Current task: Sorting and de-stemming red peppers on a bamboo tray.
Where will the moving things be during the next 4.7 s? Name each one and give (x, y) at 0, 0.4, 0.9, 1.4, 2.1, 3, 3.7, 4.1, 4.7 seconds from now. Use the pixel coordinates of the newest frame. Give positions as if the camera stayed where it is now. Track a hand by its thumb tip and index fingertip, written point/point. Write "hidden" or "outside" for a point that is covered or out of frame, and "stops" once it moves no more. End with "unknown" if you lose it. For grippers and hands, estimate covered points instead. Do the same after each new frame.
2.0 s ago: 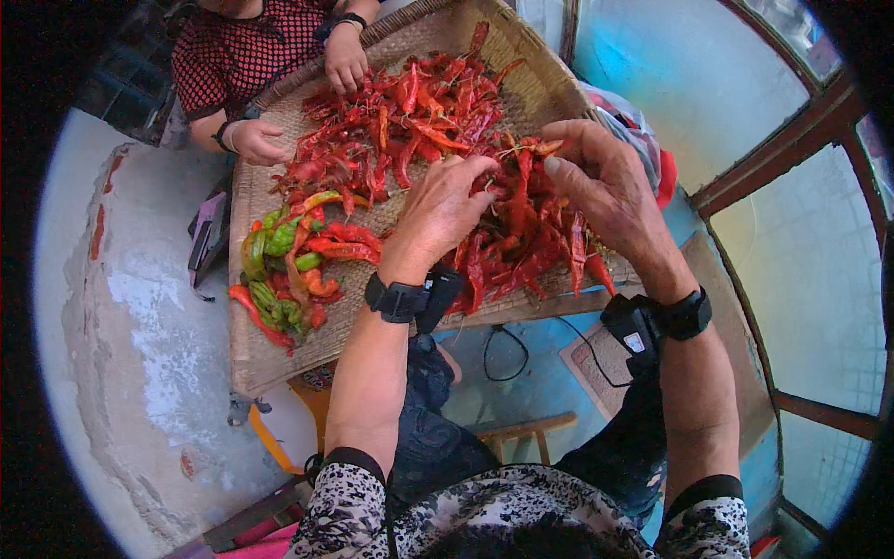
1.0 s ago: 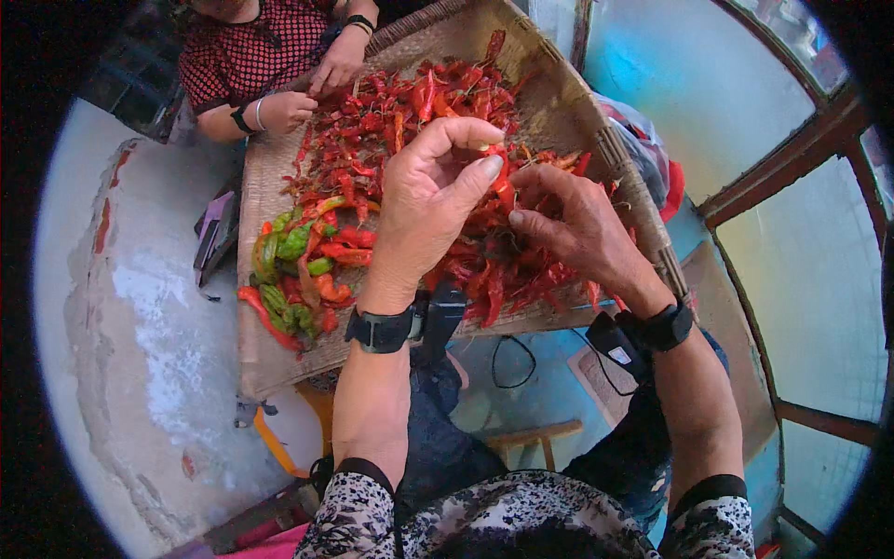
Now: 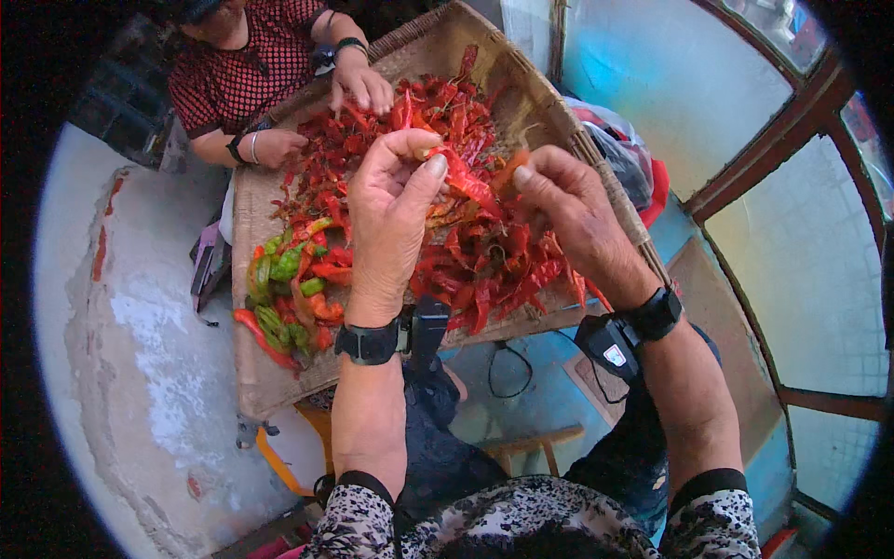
long glossy red pepper: (465, 179) (433, 155) hidden hidden hidden hidden hidden hidden hidden
dried orange pepper: (510, 170) (551, 143) (596, 112) (544, 141) (520, 169) hidden (533, 151) (513, 172) hidden
dark red pepper: hidden hidden hidden (443, 183) (463, 188) hidden hidden hidden hidden
curved red pepper: hidden hidden hidden hidden hidden hidden (473, 168) (413, 105) hidden
left hand: (438, 159)/(432, 140) (386, 141)/(373, 124) (561, 193)/(545, 155) (466, 187)/(454, 180) (479, 197)/(476, 181) (420, 137)/(392, 116) (447, 170)/(450, 157) (425, 137)/(403, 111) (416, 170)/(394, 145)
right hand: (518, 170)/(517, 189) (576, 133)/(570, 147) (617, 111)/(606, 124) (560, 144)/(561, 154) (530, 171)/(539, 165) (553, 197)/(564, 194) (545, 157)/(557, 158) (521, 173)/(526, 188) (532, 186)/(540, 174)

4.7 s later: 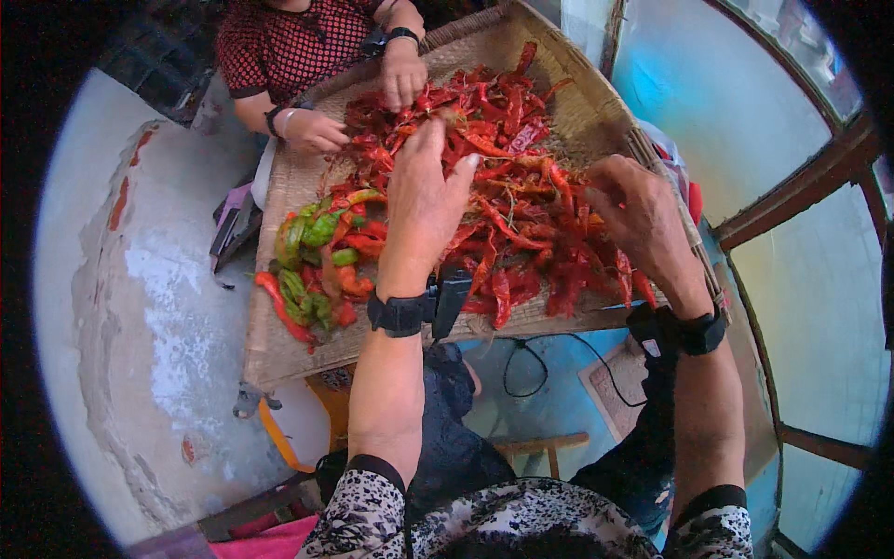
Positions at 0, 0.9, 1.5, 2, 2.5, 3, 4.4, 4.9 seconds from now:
short orange-red pepper: hidden hidden (518, 179) (499, 171) (482, 162) (478, 155) hidden (488, 194)
left hand: (480, 158)/(458, 130) (525, 231)/(525, 217) (510, 192)/(496, 189) (490, 186)/(479, 187) (473, 176)/(463, 178) (465, 169)/(457, 166) (445, 189)/(426, 162) (479, 205)/(469, 194)
right hand: (593, 192)/(601, 181) (569, 184)/(566, 153) (568, 309)/(550, 275) (583, 283)/(569, 262) (514, 261)/(489, 236) (512, 213)/(506, 205) (552, 200)/(546, 177) (551, 222)/(540, 190)

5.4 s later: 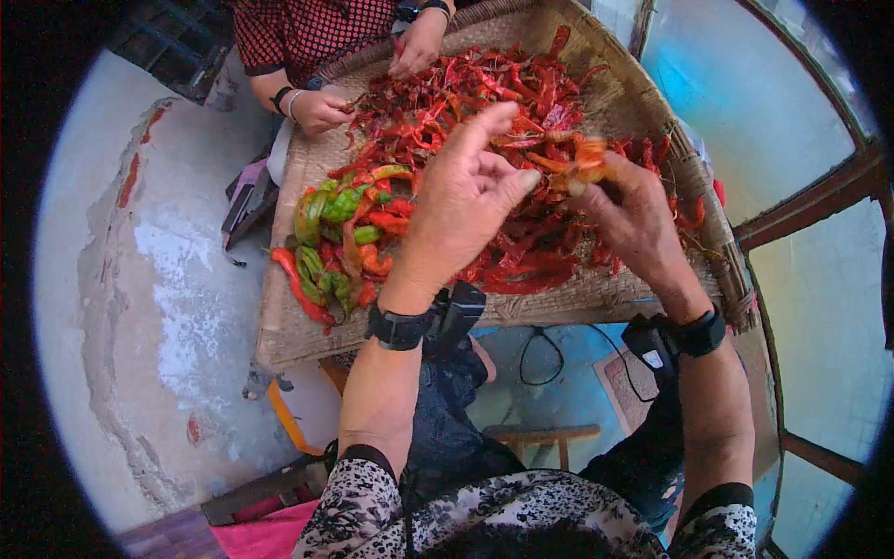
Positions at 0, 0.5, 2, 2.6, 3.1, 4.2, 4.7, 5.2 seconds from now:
short orange-red pepper: (587, 157) (607, 148) (612, 197) (608, 201) (596, 214) (624, 196) (619, 198) (619, 204)
left hand: (534, 183)/(521, 116) (568, 211)/(562, 200) (442, 230)/(448, 194) (478, 217)/(477, 197) (548, 217)/(538, 202) (444, 126)/(421, 97) (461, 233)/(455, 224) (454, 145)/(450, 138)
right hand: (571, 186)/(569, 159) (599, 168)/(591, 174) (572, 196)/(573, 201) (566, 207)/(571, 210) (558, 214)/(564, 211) (589, 175)/(576, 192) (578, 182)/(572, 201) (579, 194)/(574, 205)

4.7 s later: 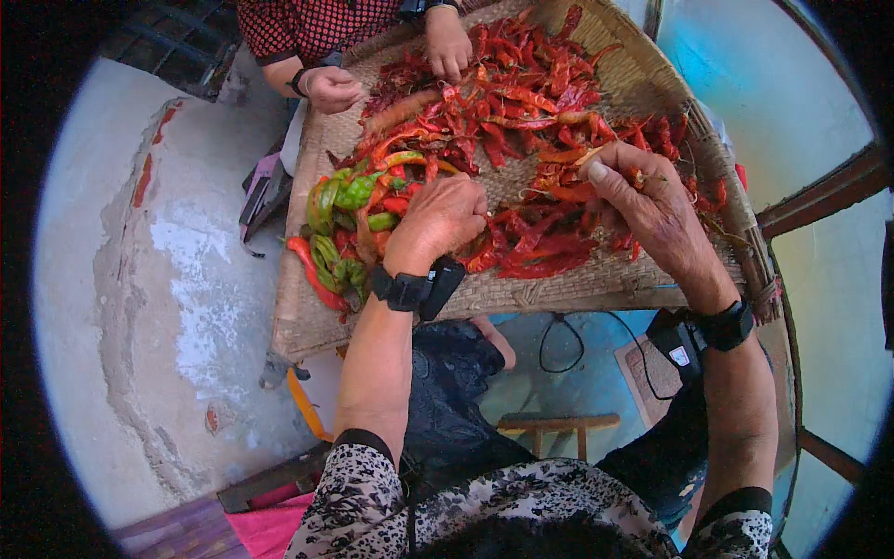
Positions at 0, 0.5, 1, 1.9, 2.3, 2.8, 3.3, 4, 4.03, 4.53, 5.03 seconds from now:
short orange-red pepper: (636, 179) (636, 185) (629, 183) (632, 192) (640, 186) (663, 172) (697, 155) (688, 157) (686, 157) (651, 174) (692, 158)
pale yellowish dried pepper: (587, 158) (595, 156) (591, 156) (605, 154) (603, 153) (614, 141) hidden hidden hidden hidden hidden
long curved crimson pepper: hidden hidden hidden hidden hidden hidden (619, 142) (554, 128) (550, 126) (608, 149) (506, 28)
left hand: (476, 218)/(470, 209) (464, 129)/(460, 121) (477, 168)/(480, 166) (502, 104)/(497, 56) (534, 138)/(550, 110) (570, 179)/(573, 130) (591, 164)/(590, 140) (520, 94)/(531, 83) (514, 92)/(525, 81) (585, 124)/(599, 109) (501, 58)/(488, 41)
right hand: (592, 162)/(587, 183) (594, 175)/(590, 187) (586, 174)/(588, 194) (591, 190)/(594, 206) (603, 183)/(601, 195) (629, 169)/(621, 167) (662, 147)/(661, 153) (654, 146)/(650, 143) (654, 147)/(651, 143) (613, 176)/(611, 165) (646, 155)/(638, 141)

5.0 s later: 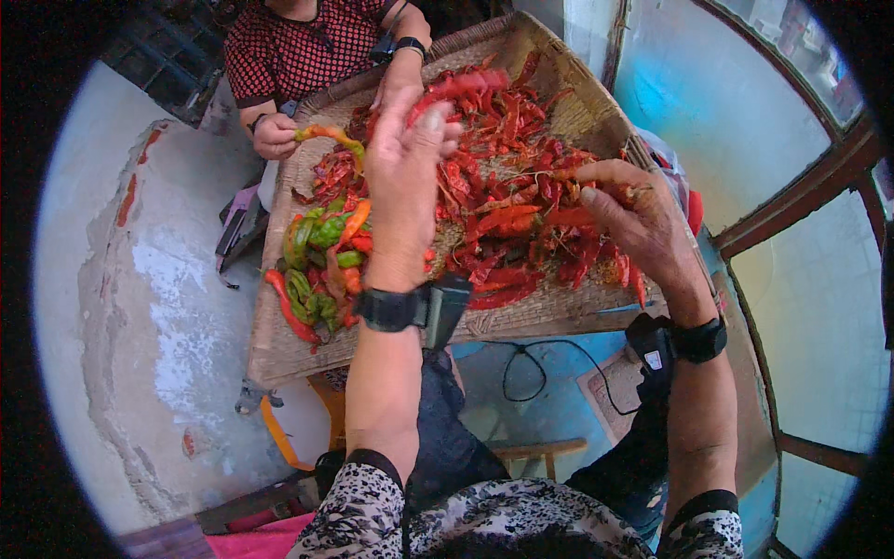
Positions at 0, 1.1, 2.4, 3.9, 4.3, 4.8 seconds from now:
short orange-red pepper: (626, 194) (626, 189) (657, 186) (659, 180) (683, 179) (674, 182)
tapered orange-red pepper: hidden (566, 190) (603, 178) (603, 172) (621, 158) (612, 167)
left hand: (455, 116)/(446, 98) (435, 154)/(414, 131) (510, 172)/(516, 144) (522, 140)/(512, 112) (569, 198)/(578, 186) (507, 129)/(512, 119)
right hand: (581, 196)/(576, 183) (590, 173)/(584, 181) (623, 170)/(617, 172) (625, 164)/(619, 166) (650, 158)/(644, 158) (639, 165)/(633, 163)

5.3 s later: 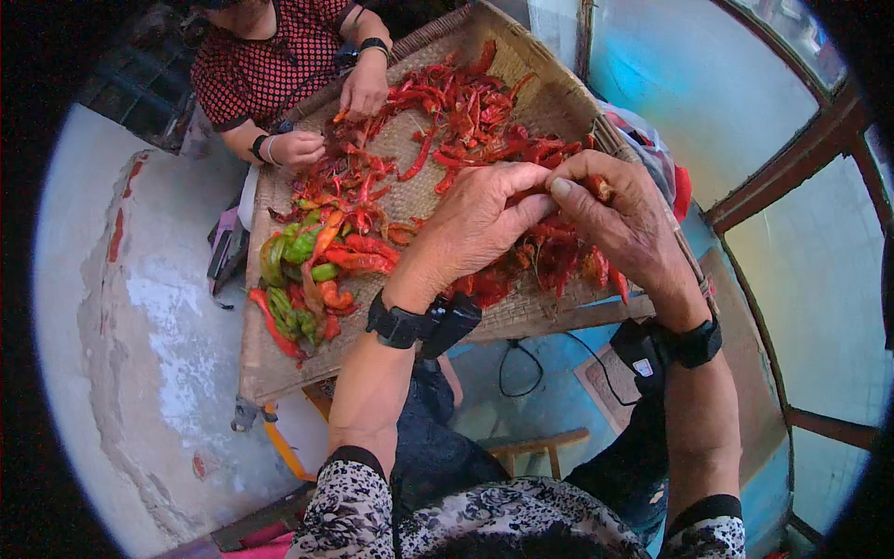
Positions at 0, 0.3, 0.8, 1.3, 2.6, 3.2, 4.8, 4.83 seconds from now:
tapered orange-red pepper: (534, 191) (432, 78) hidden hidden hidden hidden hidden hidden
long bright red pepper: (526, 189) (526, 189) (524, 149) (428, 117) hidden hidden hidden hidden
wrinkled red pepper: hidden hidden hidden hidden hidden hidden (512, 144) (494, 133)
left hand: (546, 198)/(553, 176) (438, 116)/(429, 101) (501, 175)/(497, 162) (440, 127)/(447, 126) (469, 189)/(450, 161) (481, 187)/(477, 159) (503, 186)/(493, 155) (492, 179)/(478, 150)
right hand: (555, 187)/(554, 184) (583, 167)/(582, 142) (590, 161)/(586, 146) (585, 177)/(579, 169) (541, 201)/(536, 191) (530, 205)/(530, 191) (544, 178)/(540, 175) (548, 173)/(544, 168)

